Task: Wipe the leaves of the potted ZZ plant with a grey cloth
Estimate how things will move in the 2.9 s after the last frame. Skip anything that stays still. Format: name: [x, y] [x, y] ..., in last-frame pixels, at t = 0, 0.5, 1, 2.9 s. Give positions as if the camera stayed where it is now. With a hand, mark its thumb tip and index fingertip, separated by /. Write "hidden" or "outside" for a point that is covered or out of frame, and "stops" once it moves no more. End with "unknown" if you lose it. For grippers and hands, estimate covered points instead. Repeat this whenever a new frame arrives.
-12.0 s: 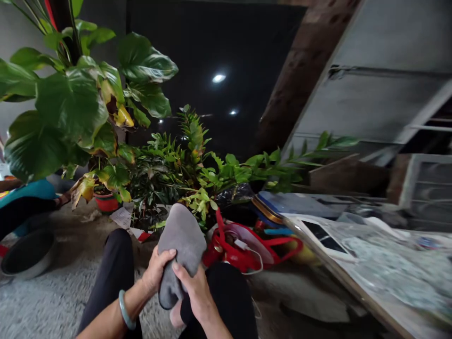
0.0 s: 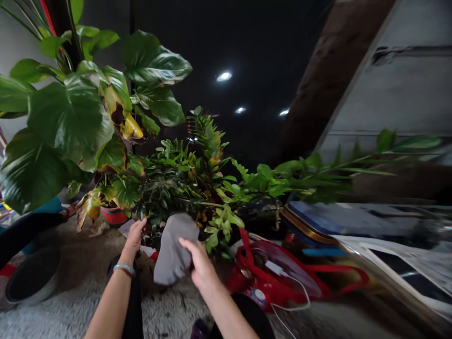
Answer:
grey cloth: [174, 248] [166, 217] [165, 236] [156, 227]
left hand: [148, 219]/[149, 219] [155, 224]/[154, 222] [154, 227]/[152, 227] [150, 227]/[147, 227]
right hand: [180, 236]/[182, 233] [168, 220]/[169, 213] [165, 234]/[165, 226] [158, 230]/[157, 216]

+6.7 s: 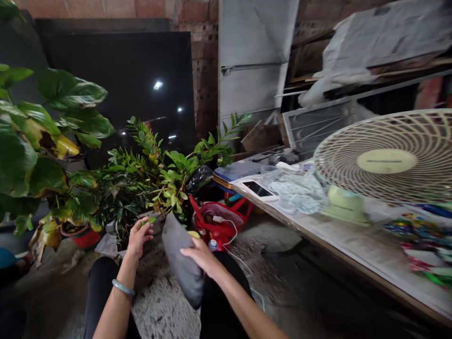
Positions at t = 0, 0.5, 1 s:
grey cloth: hidden [173, 255] [164, 241]
left hand: [153, 222]/[150, 218] [149, 222]/[146, 219] [143, 229]/[142, 225]

